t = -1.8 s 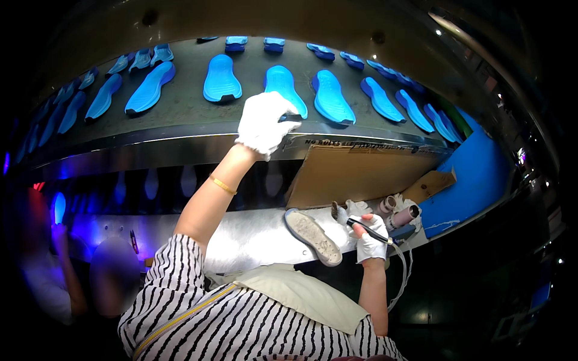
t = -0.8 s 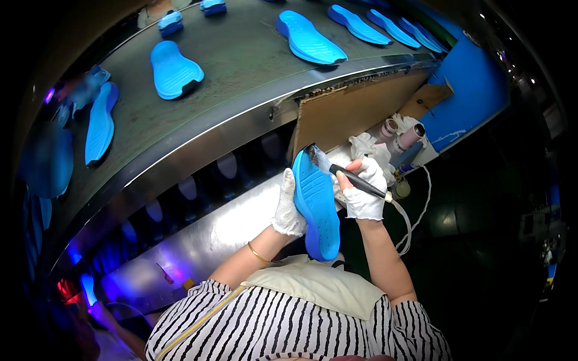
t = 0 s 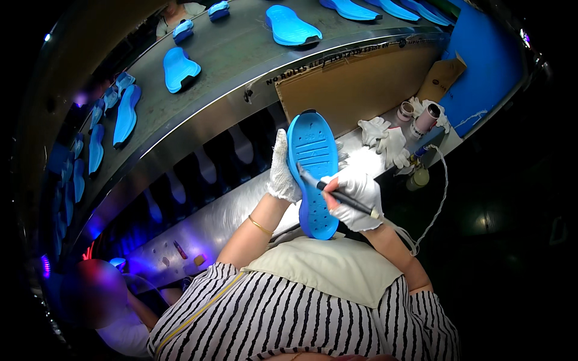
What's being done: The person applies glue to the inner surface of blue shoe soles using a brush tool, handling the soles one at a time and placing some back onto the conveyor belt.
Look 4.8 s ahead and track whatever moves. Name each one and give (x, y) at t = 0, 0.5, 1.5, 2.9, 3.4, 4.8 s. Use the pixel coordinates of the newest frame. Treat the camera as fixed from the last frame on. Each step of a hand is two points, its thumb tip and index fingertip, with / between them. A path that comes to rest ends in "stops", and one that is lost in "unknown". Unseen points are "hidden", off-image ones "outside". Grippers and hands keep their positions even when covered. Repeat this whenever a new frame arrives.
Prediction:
black glue brush with hose: (336, 194) (368, 193) (355, 187) (369, 176) (379, 156) (336, 190)
blue shoe sole: (314, 173) (321, 156) (300, 134) (302, 131) (322, 175) (285, 154)
left hand: (276, 131)/(321, 132) (284, 145)/(337, 142) (254, 154)/(322, 117) (288, 109)/(309, 117) (301, 152)/(335, 153) (242, 142)/(296, 130)
right hand: (326, 194)/(330, 189) (355, 193)/(358, 188) (345, 203)/(346, 192) (359, 186)/(362, 181) (360, 155)/(370, 147) (321, 190)/(327, 181)

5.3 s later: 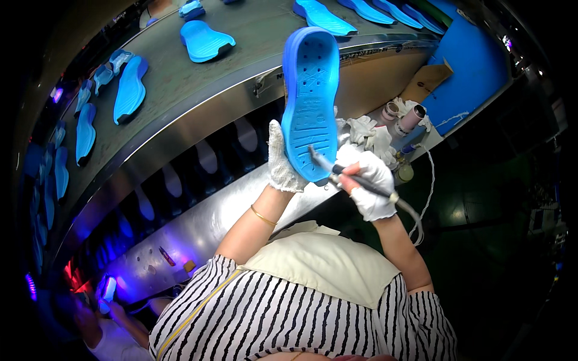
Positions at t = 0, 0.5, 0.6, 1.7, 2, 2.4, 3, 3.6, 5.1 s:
black glue brush with hose: (356, 178) (365, 172) (367, 168) (347, 164) (357, 163) (361, 162) (337, 182) (382, 109) (376, 153)
blue shoe sole: (311, 108) (325, 99) (329, 96) (337, 138) (334, 147) (332, 118) (320, 120) (335, 133) (285, 15)
blue shoe sole: (206, 42) (206, 42) (206, 42) (206, 42) (206, 42) (206, 42) (206, 42) (206, 42) (218, 41)
left hand: (267, 118)/(319, 103) (281, 102)/(331, 96) (285, 97)/(333, 94) (332, 114)/(338, 130) (335, 118)/(341, 137) (299, 102)/(331, 113) (294, 120)/(328, 120) (303, 124)/(344, 129) (159, 68)/(161, 54)
right hand: (340, 181)/(345, 175) (351, 178)/(356, 172) (354, 177)/(357, 171) (336, 177)/(333, 172) (352, 179)/(352, 173) (345, 172)/(348, 165) (324, 180)/(327, 175) (364, 106)/(369, 100) (361, 154)/(371, 143)

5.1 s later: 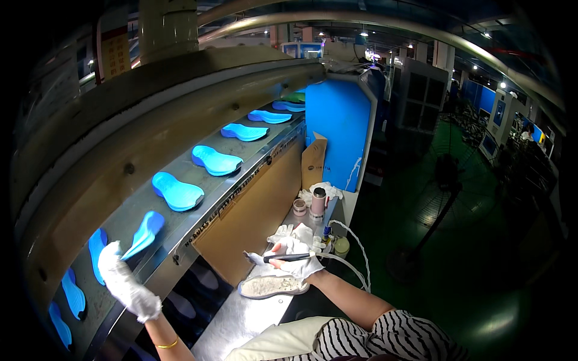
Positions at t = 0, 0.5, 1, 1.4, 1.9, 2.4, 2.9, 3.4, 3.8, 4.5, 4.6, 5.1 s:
black glue brush with hose: (282, 257) (279, 270) (261, 273) (271, 290) (283, 298) (268, 292) (270, 293) (272, 289) (271, 292) (293, 263) (286, 272) (277, 282)
blue shoe sole: (144, 235) (237, 303) (249, 296) (243, 304) (248, 291) (200, 278) (192, 273) (234, 261) (234, 272) (204, 280) (220, 297) (251, 295)
left hand: (120, 260)/(116, 250) (189, 268)/(224, 256) (213, 273)/(236, 260) (210, 274)/(237, 261) (229, 286)/(251, 276) (178, 293)/(218, 253) (171, 294)/(212, 246) (225, 255)/(237, 254) (233, 248)/(242, 252) (181, 261)/(209, 248) (195, 274)/(221, 265) (220, 282)/(247, 271)
right hand: (271, 264)/(274, 253) (268, 274)/(272, 263) (250, 278)/(252, 268) (262, 293)/(263, 288) (276, 302)/(278, 296) (264, 303)/(261, 297) (266, 301)/(265, 296) (270, 300)/(266, 298) (269, 300)/(265, 299) (282, 272)/(282, 261) (275, 277)/(278, 267) (260, 289)/(260, 281)

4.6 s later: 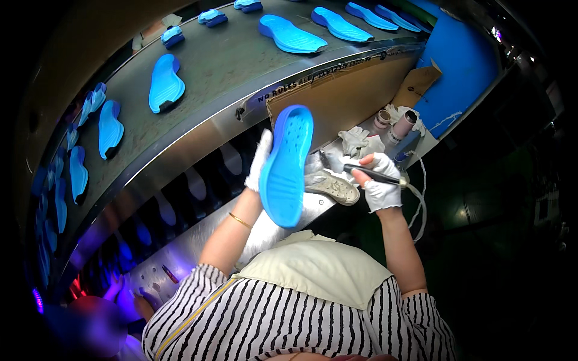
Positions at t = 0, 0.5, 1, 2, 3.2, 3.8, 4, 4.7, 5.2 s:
black glue brush with hose: (367, 172) (354, 177) (335, 206) (351, 196) (333, 195) (371, 183) (354, 193) (381, 159) (368, 141)
blue shoe sole: (287, 166) (319, 178) (306, 158) (313, 125) (331, 150) (329, 172) (340, 149) (331, 156) (326, 149)
left hand: (270, 132)/(301, 133) (291, 150)/(322, 151) (274, 137)/(313, 132) (272, 133)/(323, 123) (317, 121)/(329, 135) (330, 137)/(338, 155) (310, 125)/(339, 140) (301, 143)/(330, 146) (300, 137)/(336, 139)
right hand: (353, 172)/(361, 163) (333, 176)/(339, 168) (323, 204)/(327, 197) (334, 198)/(338, 194) (321, 203)/(322, 198) (358, 193)/(359, 189) (336, 198)/(339, 192) (359, 154)/(361, 149) (354, 141)/(360, 135)

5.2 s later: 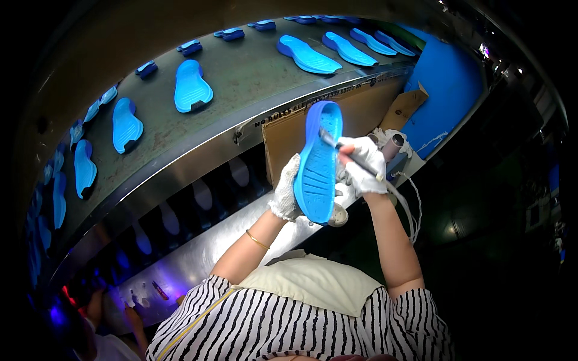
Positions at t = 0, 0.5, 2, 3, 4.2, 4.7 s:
black glue brush with hose: (354, 158) (354, 165) (347, 186) (322, 202) (330, 216) (340, 209)
blue shoe sole: (318, 164) (298, 126) (269, 56) stops
blue shoe sole: (191, 87) (191, 87) (269, 210) (301, 189) (277, 150) (301, 153)
left hand: (296, 154)/(326, 157) (274, 114)/(306, 113) (224, 122)/(235, 155) (269, 151)/(298, 150) (232, 158)/(298, 134) (261, 163)/(310, 141)
right hand: (342, 158)/(347, 153) (347, 164)/(346, 159) (332, 187)/(338, 180) (313, 198)/(317, 190) (314, 220)/(319, 214) (327, 220)/(329, 213)

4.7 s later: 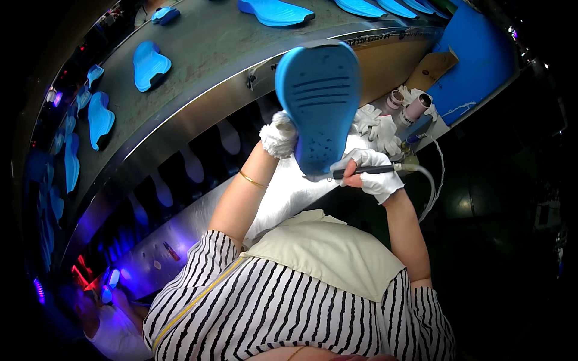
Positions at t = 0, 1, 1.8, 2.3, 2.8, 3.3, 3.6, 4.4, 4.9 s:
black glue brush with hose: (359, 171) (355, 169) (379, 159) (372, 161) (349, 187) (361, 173) (358, 178) (356, 194) (355, 182)
blue shoe sole: (320, 108) (327, 130) (301, 145) (334, 158) (319, 134) (328, 117) (323, 99) (327, 96) (341, 114)
left hand: (275, 119)/(331, 95) (340, 100)/(341, 114) (283, 108)/(323, 121) (307, 119)/(342, 126) (287, 102)/(329, 104) (287, 111)/(336, 109) (280, 107)/(327, 97) (280, 90)/(317, 91) (312, 87)/(333, 103)
right hand: (345, 181)/(348, 173) (345, 176)/(346, 173) (365, 158)/(374, 150) (353, 156)/(362, 148) (332, 180)/(336, 173) (342, 173)/(348, 167) (341, 176)/(346, 170) (344, 202)/(345, 197) (338, 187)/(341, 181)

